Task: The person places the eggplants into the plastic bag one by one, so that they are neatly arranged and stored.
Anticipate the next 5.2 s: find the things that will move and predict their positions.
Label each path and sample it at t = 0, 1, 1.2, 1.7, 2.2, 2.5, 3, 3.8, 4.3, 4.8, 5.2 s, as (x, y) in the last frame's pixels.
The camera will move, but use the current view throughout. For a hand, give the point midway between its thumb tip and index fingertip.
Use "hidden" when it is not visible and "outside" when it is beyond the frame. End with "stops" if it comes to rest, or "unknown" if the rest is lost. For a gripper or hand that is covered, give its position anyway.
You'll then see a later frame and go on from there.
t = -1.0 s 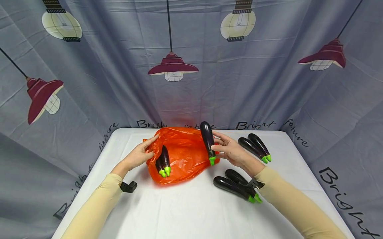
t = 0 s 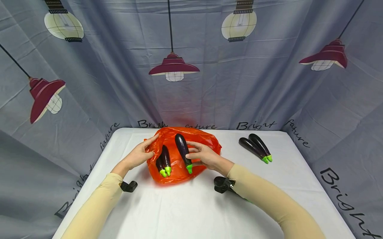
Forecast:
dark purple eggplant with green stem: (184, 151) (174, 154) (173, 154) (173, 156) (172, 157) (173, 157) stops
right hand: (189, 149) (178, 151) (177, 152) (177, 153) (176, 154) (178, 155) (182, 153) (195, 148) (210, 145) (221, 153) (227, 159)

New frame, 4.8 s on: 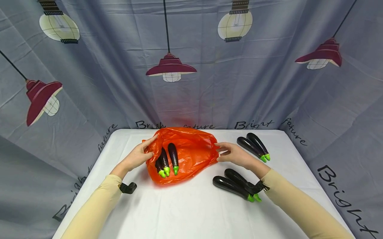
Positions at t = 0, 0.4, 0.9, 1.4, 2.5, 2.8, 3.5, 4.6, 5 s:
dark purple eggplant with green stem: (240, 182) (240, 182) (240, 182) (240, 182) (240, 182) (240, 182) (240, 183) (240, 180) (239, 171)
right hand: (219, 152) (225, 158) (236, 167) (243, 174) (245, 180) (245, 181) (244, 180) (244, 178) (244, 169)

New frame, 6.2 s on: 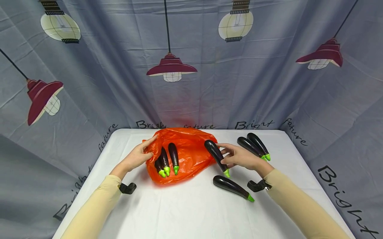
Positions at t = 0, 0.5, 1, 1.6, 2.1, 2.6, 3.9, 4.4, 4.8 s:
dark purple eggplant with green stem: (217, 156) (203, 156) (192, 157) (185, 155) (182, 154) (181, 153) (177, 154) stops
right hand: (222, 154) (209, 154) (196, 155) (189, 153) (187, 152) (185, 151) (182, 154) (184, 154) (187, 154)

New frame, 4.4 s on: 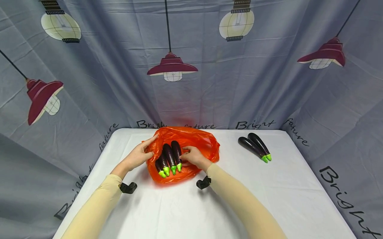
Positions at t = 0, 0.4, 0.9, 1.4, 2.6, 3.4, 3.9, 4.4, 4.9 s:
right hand: (184, 154) (188, 154) (194, 155) (204, 152) (222, 163) (228, 175) (233, 182) (238, 185) (237, 186)

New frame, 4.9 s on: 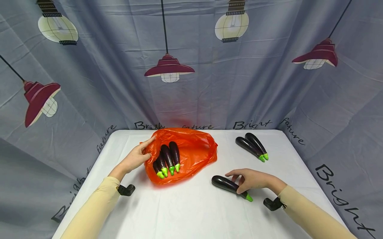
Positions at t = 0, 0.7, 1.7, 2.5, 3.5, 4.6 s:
dark purple eggplant with green stem: (230, 187) (230, 187) (230, 186) (227, 180) (215, 165) (193, 157)
right hand: (235, 185) (235, 185) (234, 185) (232, 179) (222, 165) (199, 156)

